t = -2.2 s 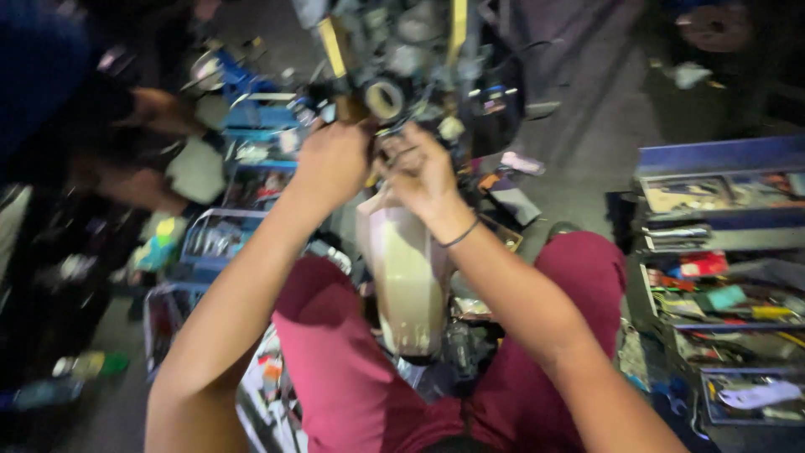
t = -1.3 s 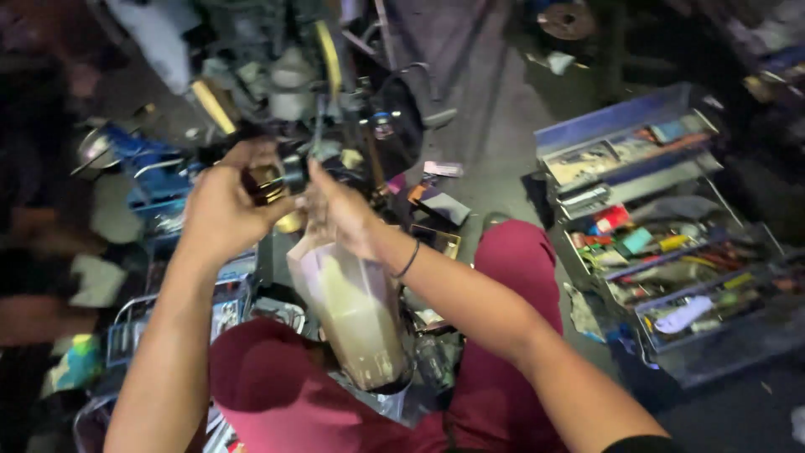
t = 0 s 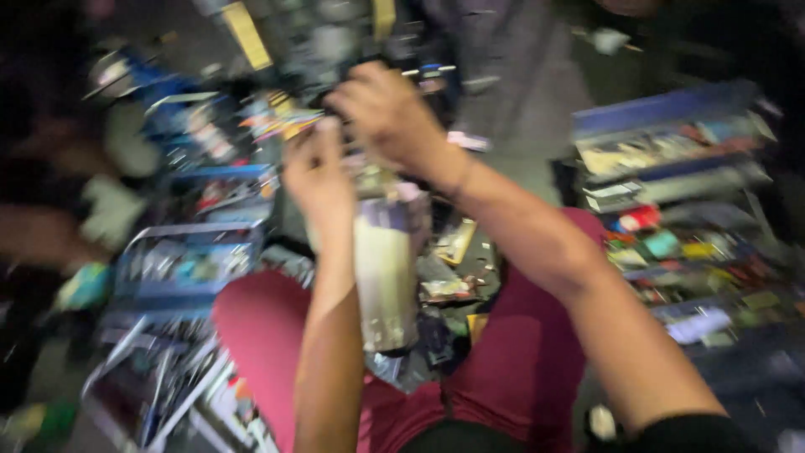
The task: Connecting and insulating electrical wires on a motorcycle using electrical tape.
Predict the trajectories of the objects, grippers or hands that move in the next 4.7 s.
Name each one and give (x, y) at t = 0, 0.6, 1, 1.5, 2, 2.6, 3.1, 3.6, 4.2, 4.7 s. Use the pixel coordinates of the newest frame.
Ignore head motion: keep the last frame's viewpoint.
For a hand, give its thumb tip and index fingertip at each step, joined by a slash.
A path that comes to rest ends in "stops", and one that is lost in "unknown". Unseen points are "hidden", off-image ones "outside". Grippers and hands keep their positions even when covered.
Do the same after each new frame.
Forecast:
black electrical tape roll: hidden (319, 141) (328, 82) (302, 144) (308, 146) (300, 155) (308, 138) (316, 121) (301, 163) (320, 145)
wiring harness with relay block: (296, 122) (279, 120) (286, 119) (275, 116) (280, 116) (269, 116) (280, 115) (277, 129) (276, 137) (270, 123)
left hand: (326, 126)/(341, 135) (319, 133)/(325, 140) (339, 127)/(311, 95) (333, 122)/(297, 132) (315, 126)/(310, 118) (321, 128)/(307, 139) (315, 124)/(307, 115) (332, 129)/(288, 102) (311, 148)/(317, 152) (297, 137)/(288, 119)
right hand: (342, 111)/(331, 103) (327, 124)/(327, 99) (330, 128)/(332, 103) (323, 125)/(328, 106) (329, 130)/(327, 110) (325, 131)/(330, 108) (334, 131)/(330, 110) (320, 131)/(309, 108) (313, 136)/(315, 124) (348, 128)/(348, 126)

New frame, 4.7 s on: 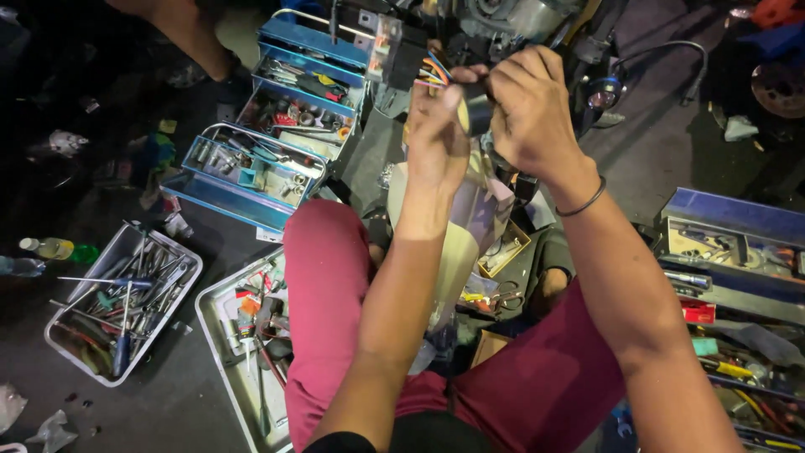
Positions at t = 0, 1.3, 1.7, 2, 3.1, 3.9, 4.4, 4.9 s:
black electrical tape roll: (473, 111) (459, 108) (464, 116) (428, 119) (473, 50) (421, 126) (447, 88) (472, 51)
left hand: (457, 94)/(454, 73) (460, 98)/(450, 98) (450, 88)/(459, 74) (442, 104)/(442, 115) (455, 97)/(450, 83) (446, 106)/(444, 127) (446, 88)/(448, 79) (457, 74)/(450, 77)
right hand: (502, 106)/(505, 104) (469, 102)/(473, 101) (477, 98)/(481, 98) (470, 92)/(465, 80) (465, 95)/(467, 101) (463, 93)/(464, 89) (467, 92)/(463, 91) (458, 96)/(468, 112)

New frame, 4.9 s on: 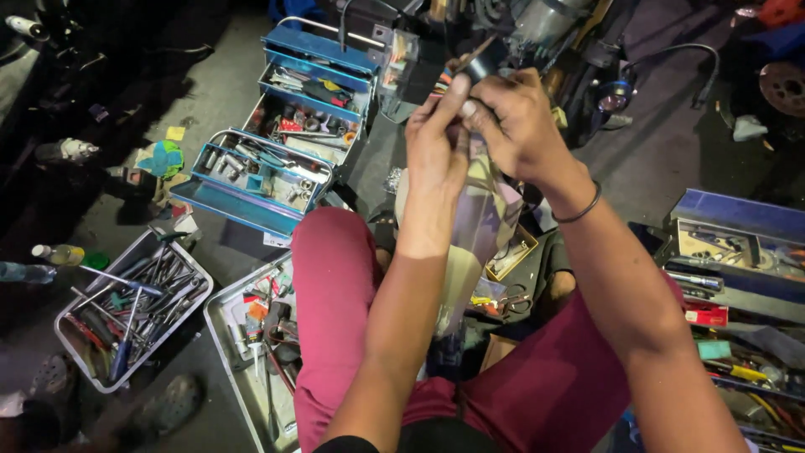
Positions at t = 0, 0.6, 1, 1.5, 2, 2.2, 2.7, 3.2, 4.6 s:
black electrical tape roll: (478, 60) (432, 123) (436, 129) (428, 136) (458, 73) (470, 49) (464, 43) (438, 101) (439, 130)
left hand: (464, 83)/(457, 86) (440, 111)/(400, 113) (443, 121)/(439, 161) (446, 110)/(434, 152) (451, 98)/(455, 94) (458, 101)/(447, 86) (480, 69)/(453, 53) (418, 101)/(384, 94) (443, 115)/(433, 159)
right hand: (465, 105)/(475, 120) (467, 99)/(469, 103) (470, 95)/(472, 95) (473, 91)/(467, 102) (469, 99)/(466, 114) (465, 100)/(474, 118) (472, 103)/(457, 103) (463, 99)/(463, 98) (458, 92)/(455, 86)

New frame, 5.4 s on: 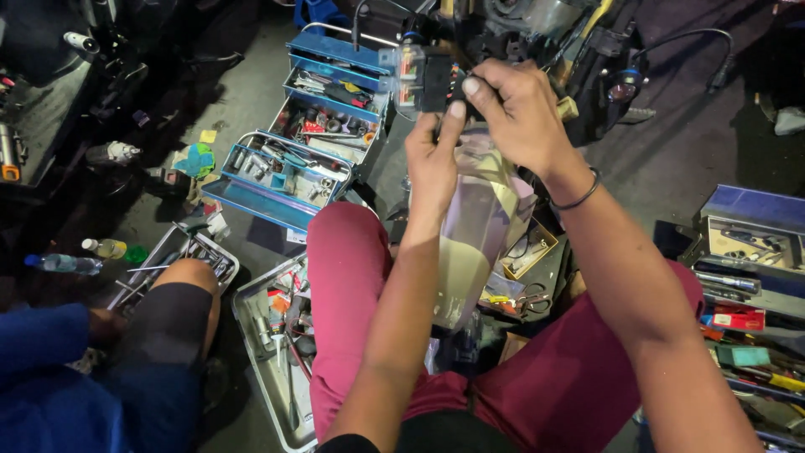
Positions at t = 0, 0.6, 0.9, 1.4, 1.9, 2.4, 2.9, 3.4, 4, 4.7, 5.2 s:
black electrical tape roll: (441, 127) (462, 44) (460, 41) (459, 30) (450, 79) (419, 119) (431, 125) (432, 102) (434, 71) (449, 123) (460, 142)
wiring harness with relay block: (453, 83) (453, 86) (452, 83) (449, 80) (438, 64) (442, 75) (447, 75) (454, 86) (444, 118) (452, 92) (449, 87)
left hand: (456, 109)/(447, 145) (456, 86)/(439, 76) (456, 105)/(436, 128) (465, 69)/(427, 26) (429, 97)/(449, 49) (443, 88)/(450, 138) (440, 103)/(446, 104) (449, 116)/(456, 109) (435, 69)/(424, 76) (464, 155)/(462, 116) (458, 142)/(467, 165)
right hand: (468, 79)/(489, 103) (466, 86)/(471, 108) (470, 89)/(479, 111) (469, 89)/(478, 110) (472, 79)/(459, 55) (467, 88)/(463, 85) (464, 75)/(470, 92) (467, 90)/(485, 110) (458, 119)/(477, 127) (476, 90)/(470, 111) (466, 82)/(481, 103)

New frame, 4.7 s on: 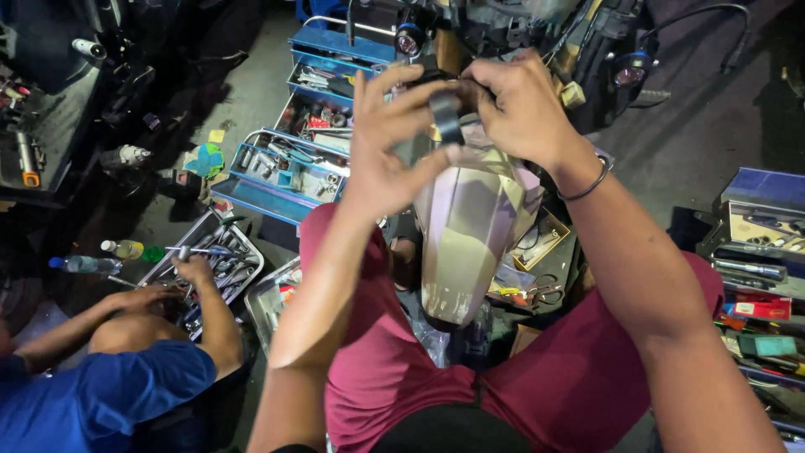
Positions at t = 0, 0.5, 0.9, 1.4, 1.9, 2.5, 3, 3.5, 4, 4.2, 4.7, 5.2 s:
black electrical tape roll: (445, 120) (460, 138) (436, 144) (438, 111) (440, 67) (473, 101) (461, 130) (453, 149) (472, 136) (467, 135) (474, 151) (472, 148)
wiring harness with relay block: (450, 86) (448, 81) (449, 88) (446, 115) (442, 119) (473, 87) (462, 108) (439, 104) (453, 101) (452, 102) (442, 109) (447, 116)
left hand: (462, 153)/(459, 111) (458, 138)/(469, 161) (434, 137)/(446, 135) (435, 84)/(439, 66) (448, 61)/(449, 58) (486, 116)/(482, 55) (477, 131)/(476, 126) (451, 120)/(462, 110) (452, 113)/(433, 106) (452, 112)/(443, 100) (437, 123)/(426, 121) (448, 128)/(440, 127)
right hand: (475, 83)/(470, 105) (465, 75)/(481, 95) (462, 82)/(474, 96) (459, 109)/(472, 116) (458, 118)/(469, 123) (467, 145)/(490, 115) (473, 109)/(474, 113) (463, 114)/(461, 107) (473, 128)/(497, 150) (471, 128)/(467, 141) (474, 143)/(468, 176) (461, 146)/(453, 145)

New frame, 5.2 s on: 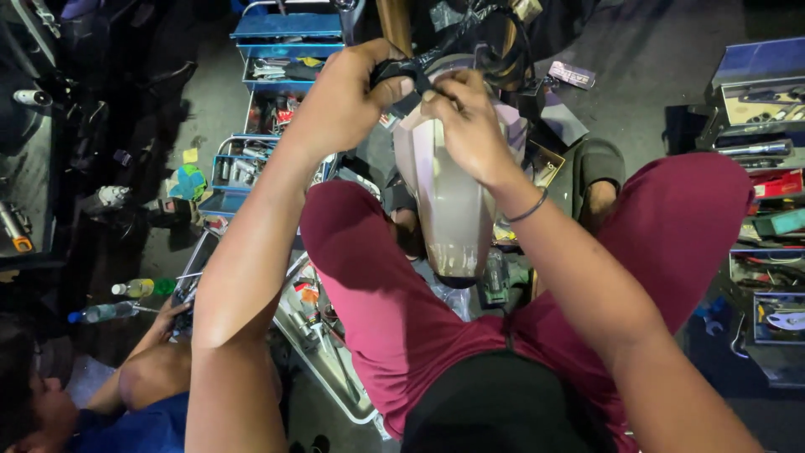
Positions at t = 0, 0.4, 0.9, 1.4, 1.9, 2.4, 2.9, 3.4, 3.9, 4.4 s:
black electrical tape roll: (439, 98) (391, 27) (396, 19) (386, 23) (425, 106) (447, 94) (384, 20) (404, 33) (426, 83) (385, 6)
wiring harness with relay block: (402, 69) (399, 66) (395, 62) (383, 60) (390, 63) (395, 60) (391, 56) (381, 51) (400, 59) (416, 55)
left hand: (407, 82)/(398, 84) (402, 83)/outside (402, 81)/(388, 30) (399, 78)/(379, 24) (398, 80)/(408, 51) (408, 70)/(404, 70) (400, 66)/(363, 31) (401, 63)/(401, 31) (403, 69)/(407, 56) (404, 69)/(408, 43)
right hand: (427, 99)/(420, 100) (417, 70)/(416, 69) (409, 63)/(414, 34) (390, 4)/(395, 38) (415, 95)/(414, 121) (429, 88)/(420, 113) (411, 60)/(403, 33) (444, 90)/(455, 59) (438, 108)/(433, 99) (430, 84)/(425, 93)

